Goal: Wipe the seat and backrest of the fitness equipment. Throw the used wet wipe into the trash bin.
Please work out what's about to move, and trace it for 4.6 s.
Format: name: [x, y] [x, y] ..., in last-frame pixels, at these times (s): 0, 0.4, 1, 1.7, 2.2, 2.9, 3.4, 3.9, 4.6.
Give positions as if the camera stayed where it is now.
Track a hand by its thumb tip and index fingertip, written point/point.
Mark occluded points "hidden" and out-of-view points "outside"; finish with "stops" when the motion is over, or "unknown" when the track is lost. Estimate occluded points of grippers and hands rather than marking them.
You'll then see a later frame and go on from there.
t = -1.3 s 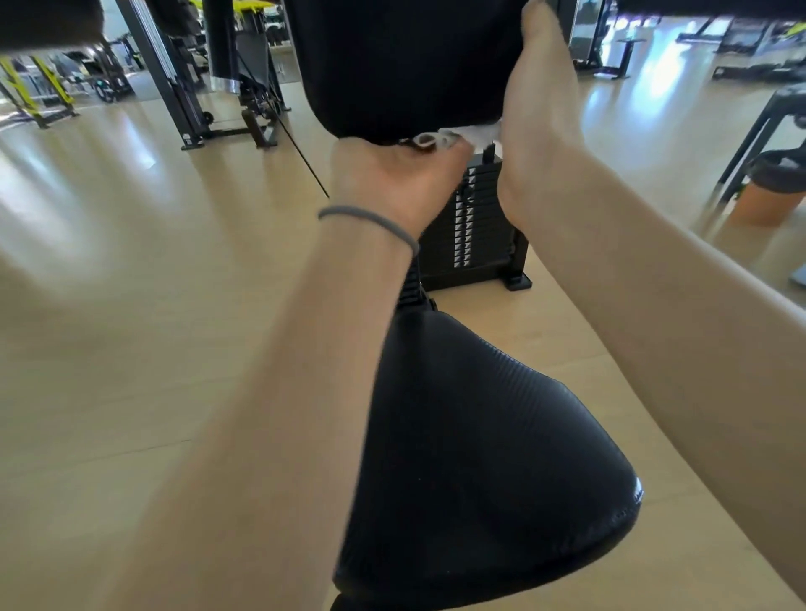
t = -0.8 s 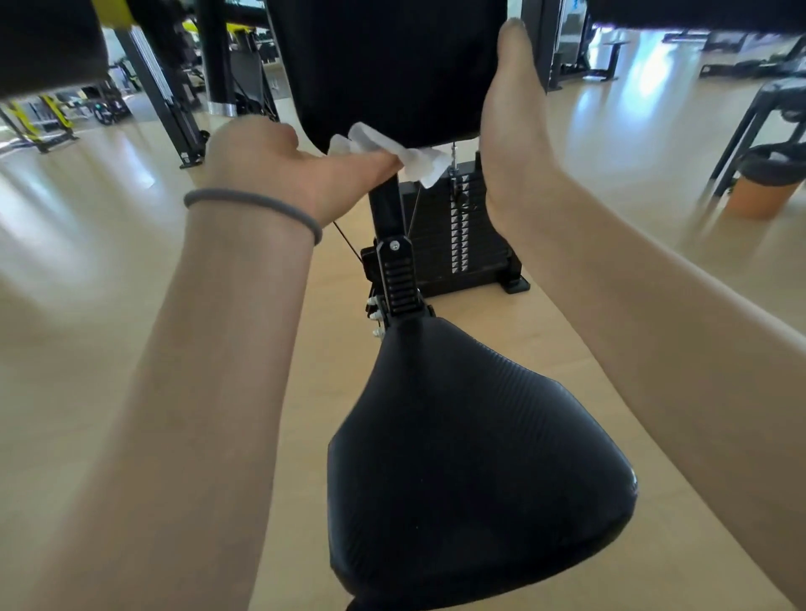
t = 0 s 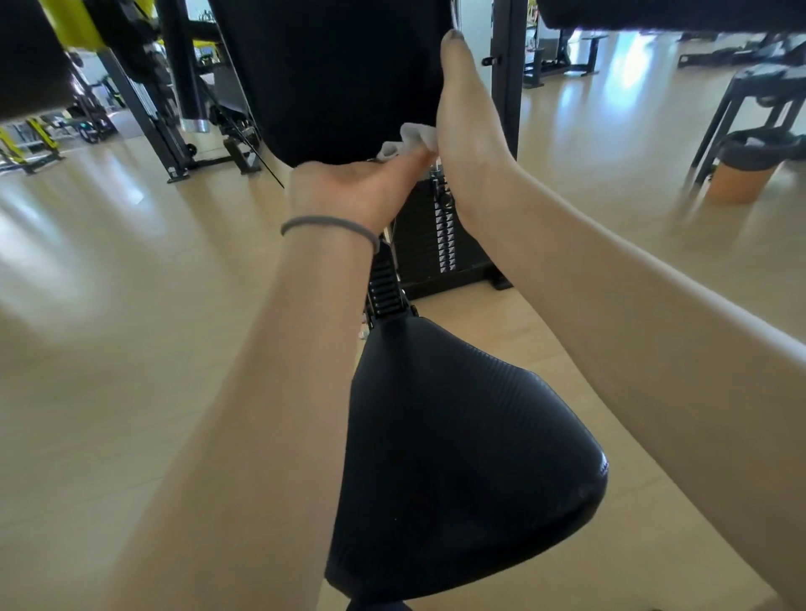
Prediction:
white wet wipe: [409, 139] [356, 157] [566, 180] hidden hidden outside outside outside outside
left hand: [344, 163]/[393, 173] [327, 120]/[325, 196] [520, 162]/[534, 173] unknown
right hand: [447, 51]/[455, 60] [456, 99]/[475, 78] [514, 120]/[502, 167] unknown

